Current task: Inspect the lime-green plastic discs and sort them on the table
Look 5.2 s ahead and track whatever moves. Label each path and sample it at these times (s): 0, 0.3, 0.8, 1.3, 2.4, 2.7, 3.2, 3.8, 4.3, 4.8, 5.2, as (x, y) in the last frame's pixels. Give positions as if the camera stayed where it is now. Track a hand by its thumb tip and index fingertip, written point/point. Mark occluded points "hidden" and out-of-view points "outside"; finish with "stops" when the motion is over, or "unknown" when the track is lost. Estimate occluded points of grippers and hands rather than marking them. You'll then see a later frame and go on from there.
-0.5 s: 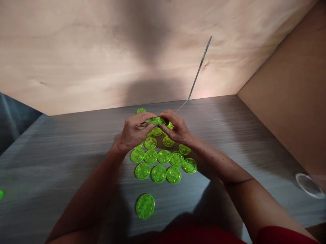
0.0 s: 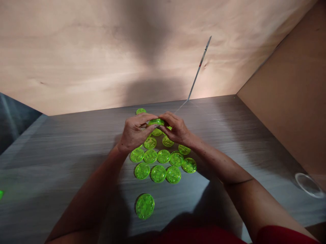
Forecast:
lime-green plastic disc: (156, 123) (156, 124) (157, 124) (169, 123) (193, 128) (194, 128) (196, 126) (198, 131) (197, 133) stops
lime-green plastic disc: (141, 112) (141, 112) (141, 112) (141, 112) (140, 112) (144, 123) (148, 146) (125, 156) (109, 148) stops
left hand: (159, 123)/(159, 120) (160, 124)/(159, 123) (160, 125)/(160, 123) (160, 125)/(160, 121) (144, 114)/(143, 109) (139, 120)/(145, 117) (155, 148)/(151, 138) (133, 159)/(128, 148) (113, 146)/(108, 147) (116, 150)/(105, 149) (119, 151)/(113, 150)
right hand: (156, 126)/(155, 122) (156, 127)/(155, 124) (156, 128)/(156, 125) (171, 125)/(170, 123) (194, 128)/(193, 124) (193, 131)/(192, 127) (194, 128)/(195, 126) (197, 133)/(198, 131) (195, 135)/(195, 132) (196, 139)/(195, 133) (196, 136)/(195, 132)

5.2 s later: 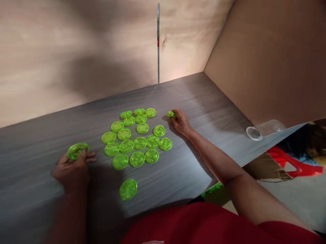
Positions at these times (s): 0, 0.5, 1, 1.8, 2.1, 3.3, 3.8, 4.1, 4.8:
lime-green plastic disc: (172, 115) (175, 113) (177, 113) (175, 113) (174, 111) (168, 114) (159, 119) stops
lime-green plastic disc: (78, 151) (78, 150) (75, 151) (77, 154) (80, 148) (96, 135) (104, 130) stops
left hand: (90, 150)/(83, 151) (84, 148)/(80, 149) (87, 150)/(78, 148) (85, 151)/(79, 152) (85, 148)/(75, 142) (94, 132)/(98, 128) (99, 126)/(105, 124) stops
right hand: (171, 117)/(169, 114) (174, 116)/(175, 115) (175, 116)/(175, 108) (175, 116)/(173, 108) (173, 113)/(172, 107) (169, 115)/(167, 111) (161, 116)/(158, 114) (144, 112)/(139, 110) (161, 105)/(158, 103)

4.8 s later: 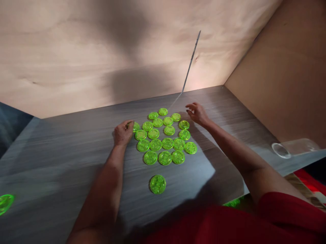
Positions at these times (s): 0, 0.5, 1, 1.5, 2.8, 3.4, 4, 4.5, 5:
lime-green plastic disc: (134, 127) (133, 127) (131, 128) (128, 124) stops
left hand: (131, 123)/(133, 122) (130, 123)/(133, 123) (129, 124)/(129, 123) (127, 126)/(126, 119) (127, 125)/(129, 121) (127, 128)/(127, 118) stops
right hand: (185, 112)/(182, 109) (181, 106)/(180, 109) (182, 105)/(182, 108) (180, 106)/(181, 108) (183, 114)/(179, 110) (188, 129)/(181, 122) (183, 129)/(178, 120) (179, 128)/(179, 120) (182, 127)/(180, 119)

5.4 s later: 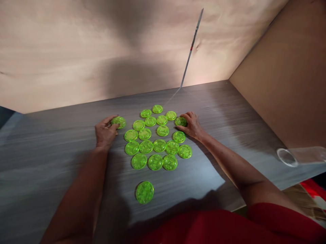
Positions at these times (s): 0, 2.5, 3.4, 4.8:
lime-green plastic disc: (181, 122) (174, 115) stops
right hand: (175, 126)/(177, 118) (172, 120)/(170, 109) (146, 138)/(145, 132) (148, 138)/(144, 129)

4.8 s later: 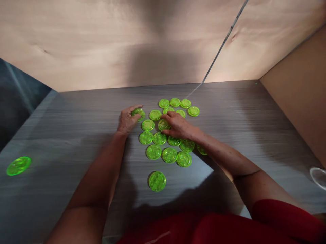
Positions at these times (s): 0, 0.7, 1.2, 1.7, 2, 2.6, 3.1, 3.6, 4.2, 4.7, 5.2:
lime-green plastic disc: (138, 115) (139, 113) (149, 112) (159, 117) (161, 117) (161, 116) stops
left hand: (139, 116)/(143, 107) (138, 115)/(141, 105) (151, 115)/(151, 107) (158, 120)/(159, 115) (160, 120)/(161, 115) (160, 119)/(160, 114) (159, 120)/(161, 114) (159, 119)/(163, 115) (164, 119)/(166, 114) stops
right hand: (163, 130)/(160, 121) (161, 149)/(153, 141) (165, 126)/(159, 117) (163, 120)/(158, 115) (164, 121)/(159, 115) (163, 118)/(163, 118) (163, 119)/(160, 115) stops

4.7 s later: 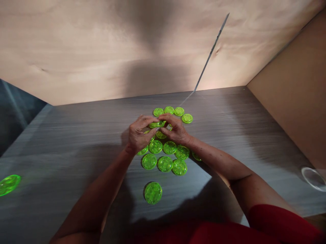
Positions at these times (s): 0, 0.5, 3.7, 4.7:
lime-green plastic disc: (157, 124) (157, 124) (235, 157) (163, 123)
left hand: (158, 127)/(159, 123) (159, 127)/(158, 123) (137, 119)/(136, 119) (165, 134)/(162, 118)
right hand: (157, 127)/(155, 122) (158, 127)/(156, 122) (230, 159)/(234, 153) (166, 131)/(162, 116)

